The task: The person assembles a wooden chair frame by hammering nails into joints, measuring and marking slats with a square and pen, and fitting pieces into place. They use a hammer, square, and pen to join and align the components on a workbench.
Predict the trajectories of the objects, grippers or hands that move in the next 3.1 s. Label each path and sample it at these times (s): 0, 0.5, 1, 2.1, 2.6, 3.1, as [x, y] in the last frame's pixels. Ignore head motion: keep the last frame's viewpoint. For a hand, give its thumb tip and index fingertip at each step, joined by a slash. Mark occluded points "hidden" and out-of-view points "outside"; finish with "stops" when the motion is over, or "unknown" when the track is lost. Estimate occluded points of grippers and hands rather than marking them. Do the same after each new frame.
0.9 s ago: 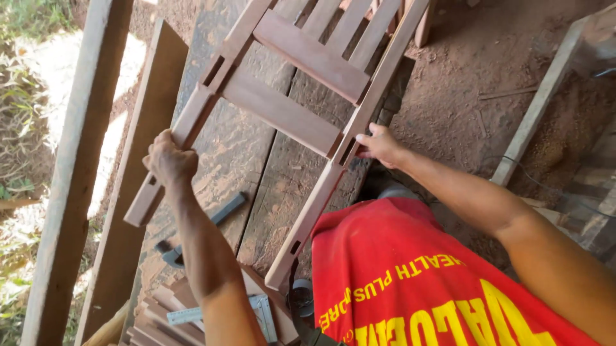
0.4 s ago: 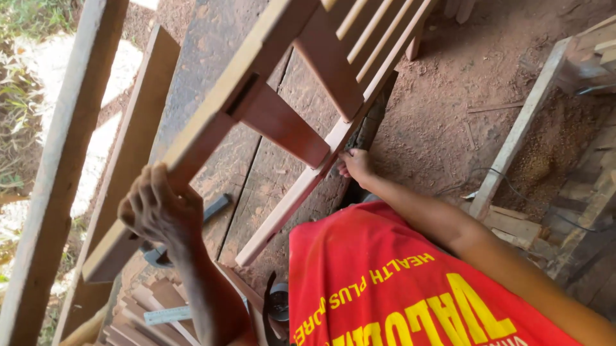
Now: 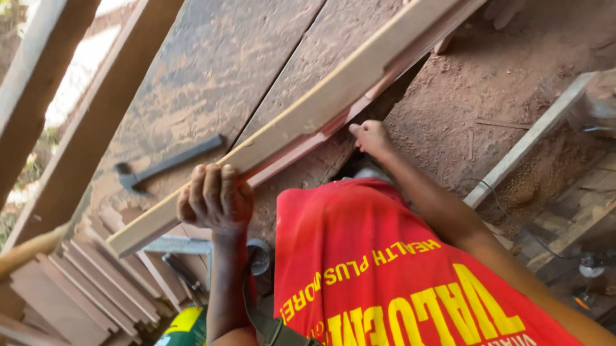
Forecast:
wooden chair back frame: [346, 101] [354, 119] [339, 124] [296, 57] [240, 52] [237, 61]
left hand: [233, 170]/[230, 168] [251, 202]/[238, 185] [216, 181]/[207, 181] unknown
right hand: [353, 132]/[359, 144] [408, 39]/[424, 20] [454, 42]/[451, 41] [309, 34]/[341, 8] [208, 39]/outside [229, 25]/outside

